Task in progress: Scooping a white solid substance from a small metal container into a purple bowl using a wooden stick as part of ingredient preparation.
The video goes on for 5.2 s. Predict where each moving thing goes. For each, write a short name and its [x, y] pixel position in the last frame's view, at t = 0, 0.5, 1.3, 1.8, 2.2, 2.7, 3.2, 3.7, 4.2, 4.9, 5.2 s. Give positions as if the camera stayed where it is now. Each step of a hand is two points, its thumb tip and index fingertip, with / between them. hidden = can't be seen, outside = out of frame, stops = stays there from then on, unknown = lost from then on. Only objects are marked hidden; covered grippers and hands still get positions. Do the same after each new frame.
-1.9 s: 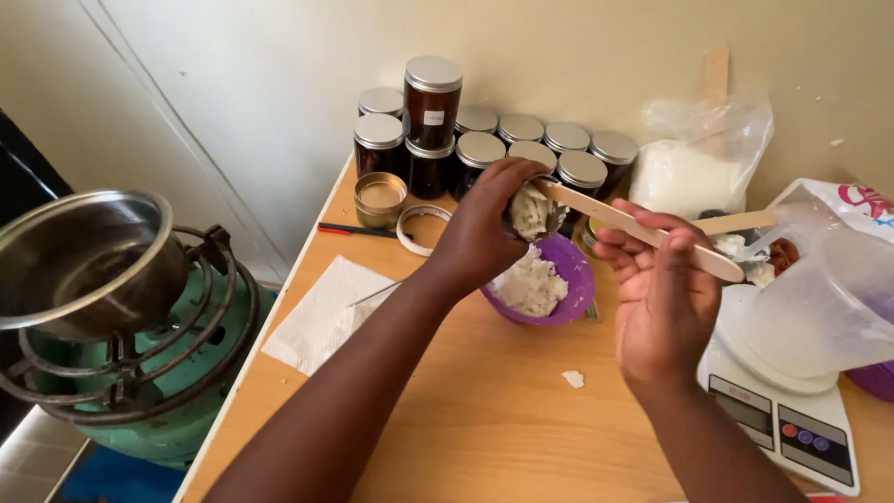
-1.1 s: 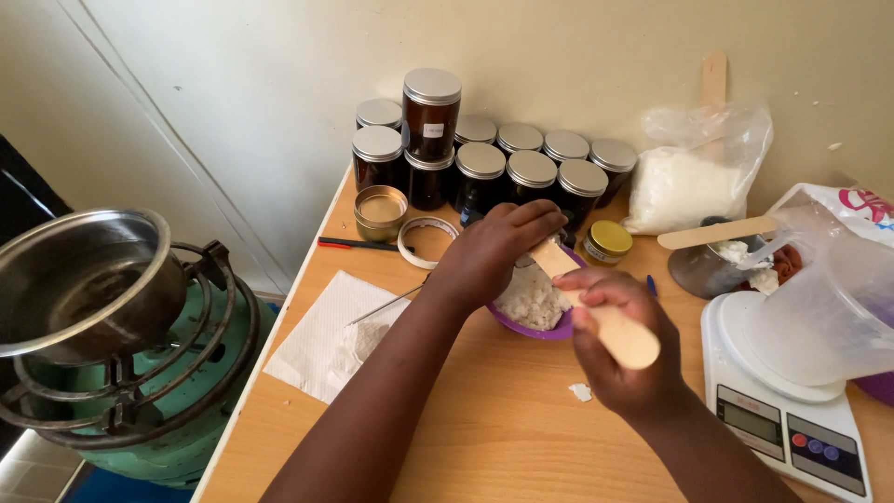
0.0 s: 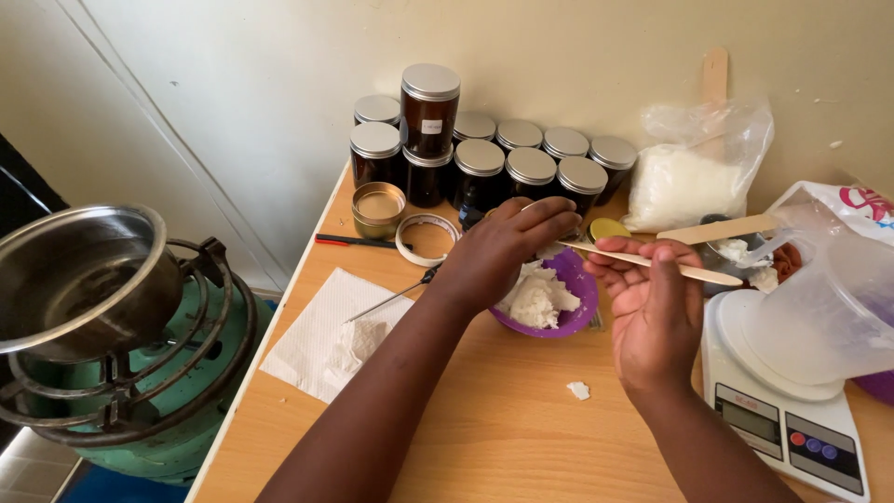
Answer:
small metal tin: [542, 235] [533, 230] [520, 198] [549, 232] [549, 235] [552, 234] [556, 237] [554, 240] [556, 228] [554, 234] [560, 243]
flat wooden stick: [644, 261] [631, 265] [618, 276] [638, 267] [630, 275] [649, 268] [652, 263] [581, 291] [688, 249] [673, 258] [669, 253]
left hand: [524, 244]/[578, 217] [520, 236]/[567, 208] [541, 229]/[527, 161] [555, 254]/[571, 199] [558, 252]/[574, 201] [554, 246]/[575, 199] [539, 250]/[582, 203] [528, 245]/[579, 205] [563, 237]/[578, 193] [521, 240]/[584, 198] [526, 241]/[593, 211]
right hand: [665, 253]/[649, 253] [636, 262]/[634, 258] [605, 269]/[605, 271] [651, 266]/[636, 264] [623, 280]/[625, 272] [649, 262]/[648, 267] [656, 259]/[652, 258] [547, 310]/[568, 300] [697, 247]/[692, 242] [680, 249]/[678, 254] [671, 241]/[669, 248]

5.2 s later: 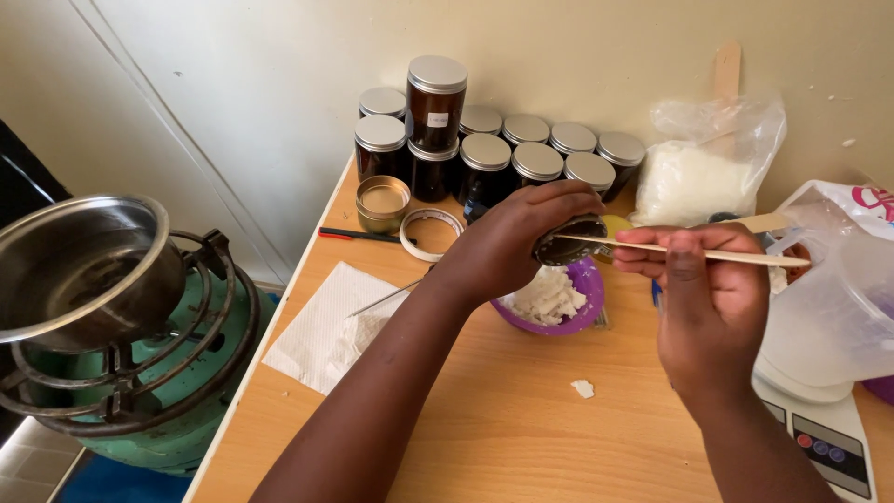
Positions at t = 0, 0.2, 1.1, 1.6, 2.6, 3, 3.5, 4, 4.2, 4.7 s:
small metal tin: [567, 239] [564, 240] [555, 229] [552, 218] [554, 215] [553, 208] [538, 196] [507, 167] [508, 189] [533, 227]
flat wooden stick: [680, 250] [694, 255] [663, 262] [653, 266] [654, 257] [666, 240] [665, 226] [731, 216] [736, 229] [683, 252]
left hand: [533, 236]/[602, 207] [518, 240]/[597, 211] [512, 229]/[581, 202] [521, 223]/[580, 190] [509, 229]/[573, 176] [509, 224]/[566, 170] [514, 234]/[545, 160] [479, 163]/[511, 159] [483, 169]/[521, 185] [536, 192]/[534, 214]
right hand: [683, 238]/[681, 246] [698, 245]/[699, 248] [659, 253]/[662, 262] [637, 260]/[651, 263] [646, 257]/[653, 257] [708, 220]/[681, 235] [727, 219]/[721, 226] [815, 209]/[783, 217] [808, 220]/[766, 229] [684, 242]/[681, 248]

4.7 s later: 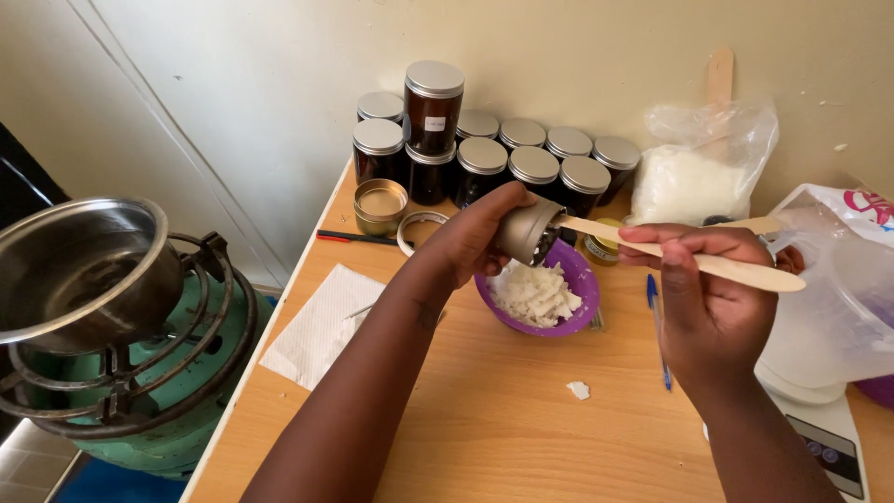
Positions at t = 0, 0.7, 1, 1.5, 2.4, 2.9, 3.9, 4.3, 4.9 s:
small metal tin: [528, 229] [523, 208] [522, 213] [526, 216] [516, 208] [482, 177] [528, 204] [536, 219] [533, 247]
flat wooden stick: [675, 253] [670, 251] [672, 241] [653, 275] [579, 250] [682, 215] [633, 233] [647, 237] [658, 250]
left hand: [531, 194]/[530, 216] [517, 198]/[533, 188] [510, 202]/[539, 186] [514, 202]/[543, 192] [505, 197]/[535, 171] [453, 152]/[474, 175] [502, 168]/[527, 191] [519, 176]/[536, 207] [537, 201]/[524, 231]
right hand: [675, 244]/[672, 250] [679, 237]/[666, 243] [709, 221]/[674, 239] [641, 272]/[646, 272] [622, 262]/[612, 265] [747, 211]/[716, 202] [687, 238]/[660, 234] [697, 232]/[668, 229] [692, 242]/[657, 251]

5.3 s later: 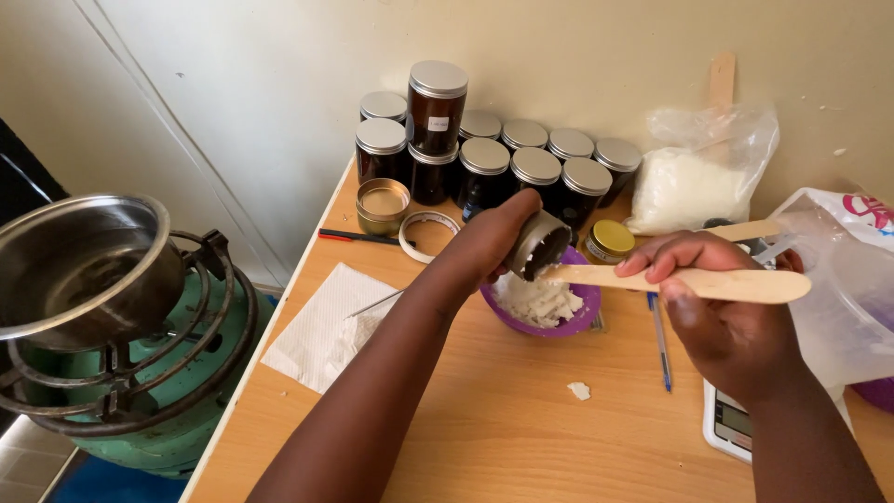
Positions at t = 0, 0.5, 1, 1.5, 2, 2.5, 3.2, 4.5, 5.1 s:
small metal tin: [536, 245] [535, 223] [519, 211] [516, 211] [513, 207] [519, 217] [522, 200] [554, 236] [546, 236]
flat wooden stick: [670, 281] [706, 241] [603, 300] [719, 262] [593, 304] [711, 262] [722, 232] [692, 288] [674, 301]
left hand: [536, 201]/[526, 236] [528, 179]/[511, 220] [495, 170]/[503, 213] [500, 169]/[509, 200] [482, 179]/[498, 214] [509, 171]/[510, 202] [498, 155]/[506, 189] [546, 179]/[600, 223] [546, 183]/[589, 221]
right hand: [668, 281]/[657, 278] [716, 226]/[696, 235] [584, 319]/[592, 295] [717, 257]/[706, 260] [575, 324]/[584, 304] [709, 254]/[697, 259] [773, 208]/[729, 225] [684, 282]/[659, 260] [666, 289]/[637, 270]

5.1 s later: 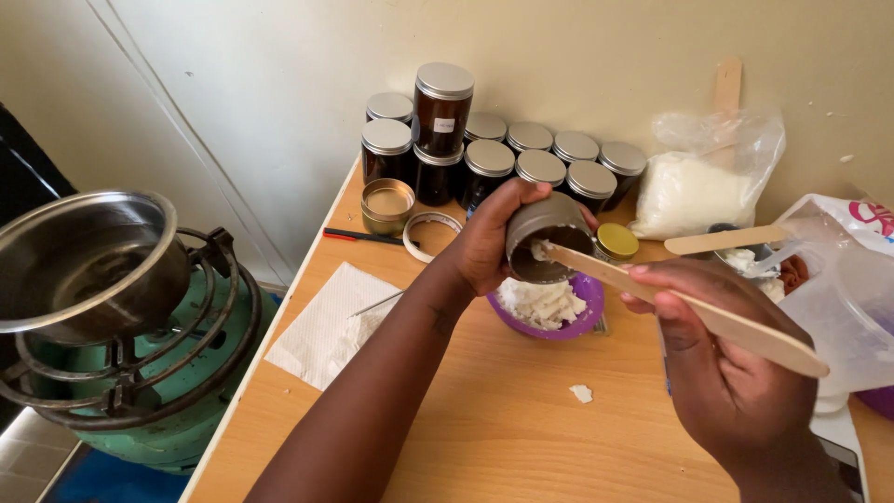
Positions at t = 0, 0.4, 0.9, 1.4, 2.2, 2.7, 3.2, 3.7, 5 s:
small metal tin: [548, 239] [533, 226] [533, 222] [530, 216] [530, 209] [533, 211] [539, 218] [498, 132] [504, 446]
flat wooden stick: [675, 305] [672, 259] [661, 308] [651, 302] [692, 263] [651, 283] [661, 273] [645, 228] [562, 278]
left hand: [548, 186]/[591, 224] [523, 173]/[576, 209] [525, 176]/[564, 204] [514, 174]/[542, 185] [519, 174]/[546, 199] [524, 179]/[530, 201] [529, 186]/[541, 201] [480, 128]/[467, 116] outside/[536, 406]
right hand: [667, 293]/[638, 273] [702, 253]/[656, 240] [660, 305]/[623, 272] [655, 303]/[643, 263] [723, 251]/[678, 245] [661, 270]/[625, 255] [676, 263]/[642, 248] [697, 245]/[672, 236] [665, 263]/[677, 248]

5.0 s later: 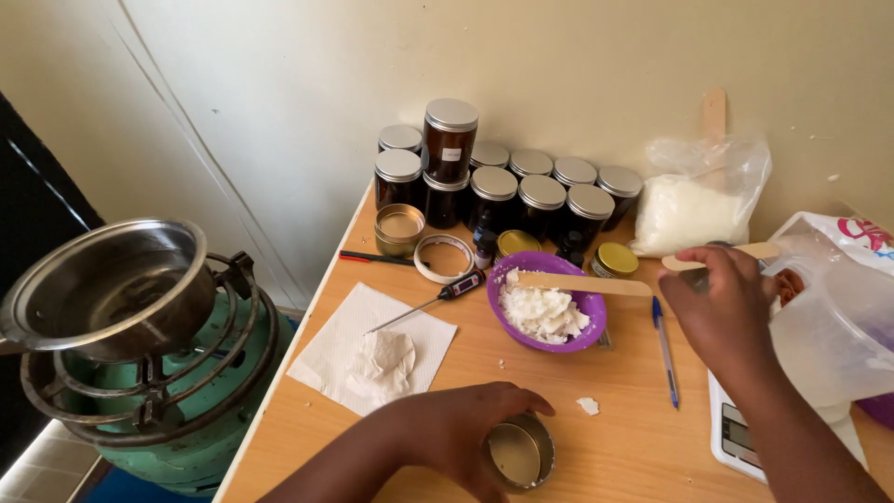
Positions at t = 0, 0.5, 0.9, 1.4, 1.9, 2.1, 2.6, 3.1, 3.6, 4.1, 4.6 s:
small metal tin: [517, 451] [467, 383] [450, 364] [437, 365] [463, 392] [480, 389] [491, 385] stops
flat wooden stick: [580, 282] [580, 282] [580, 282] [580, 282] [580, 282] [580, 282] [573, 284] [577, 282] [589, 279] [608, 248] [498, 236]
left hand: outside/[546, 412] [464, 423]/[494, 357] [451, 402]/[474, 333] [438, 402]/[460, 334] [462, 438]/[480, 365] [487, 439]/[495, 347] [429, 353]/[425, 301] [375, 343]/[386, 340] [400, 326]/[381, 314] [612, 279]/[600, 258] [506, 204]/[493, 236]
right hand: [665, 276]/[676, 263] [599, 411]/[589, 403] [584, 350]/[589, 350] [517, 376]/[491, 348] [528, 392]/[516, 393] [572, 301]/[558, 289] [587, 293]/[573, 284] [623, 300]/[604, 270] [635, 301]/[617, 273] [604, 264]/[595, 232] [689, 281]/[681, 248]

